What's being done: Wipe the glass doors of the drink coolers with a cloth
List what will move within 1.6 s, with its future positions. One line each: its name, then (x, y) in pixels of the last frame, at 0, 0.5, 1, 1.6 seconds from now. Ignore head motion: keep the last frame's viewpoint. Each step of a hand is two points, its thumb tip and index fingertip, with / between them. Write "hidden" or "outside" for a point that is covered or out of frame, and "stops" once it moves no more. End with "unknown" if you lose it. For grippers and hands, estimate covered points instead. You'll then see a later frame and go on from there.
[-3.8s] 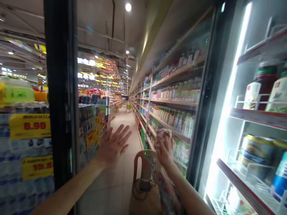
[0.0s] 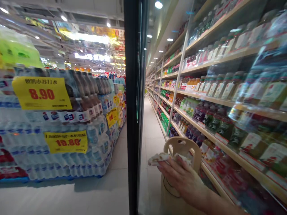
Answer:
white patterned cloth: (168, 159) (169, 165) (158, 162) outside
black-framed glass cooler door: (211, 102) (237, 150) outside hidden
right hand: (171, 179)/(160, 170) (172, 187)/(163, 177) (156, 197)/(145, 183) outside

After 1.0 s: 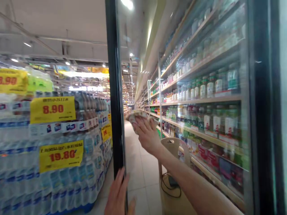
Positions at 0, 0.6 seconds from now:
white patterned cloth: (138, 116) (168, 120)
black-framed glass cooler door: (184, 110) (177, 107)
right hand: (140, 137)/(133, 127) (167, 136)/(163, 123)

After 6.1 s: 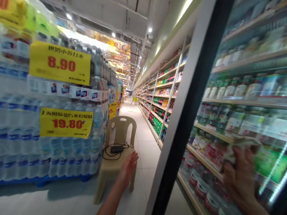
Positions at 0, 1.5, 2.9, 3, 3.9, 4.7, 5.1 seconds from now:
white patterned cloth: hidden (247, 140) (281, 158) outside outside (274, 156) (231, 160)
black-framed glass cooler door: hidden (255, 88) (243, 97) (240, 98) (231, 104) (233, 105) (235, 107)
left hand: (132, 156)/(136, 154) (215, 149)/(222, 132) (227, 156)/(239, 141) (226, 161)/(238, 145) (232, 173)/(234, 159) (224, 174)/(231, 161) (210, 179)/(228, 166)

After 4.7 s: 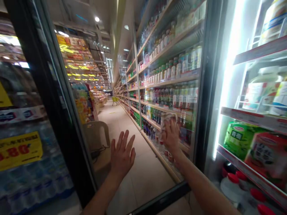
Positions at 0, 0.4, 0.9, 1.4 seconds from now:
white patterned cloth: (168, 121) (143, 134) (174, 132) (161, 128)
black-framed glass cooler door: (132, 93) (133, 94) (133, 97) (132, 99)
left hand: (132, 147)/(134, 136) (122, 154)/(122, 142) (125, 161)/(124, 150) (119, 167)/(117, 155)
right hand: (162, 131)/(161, 122) (145, 145)/(140, 138) (166, 144)/(166, 135) (151, 144)/(149, 134)

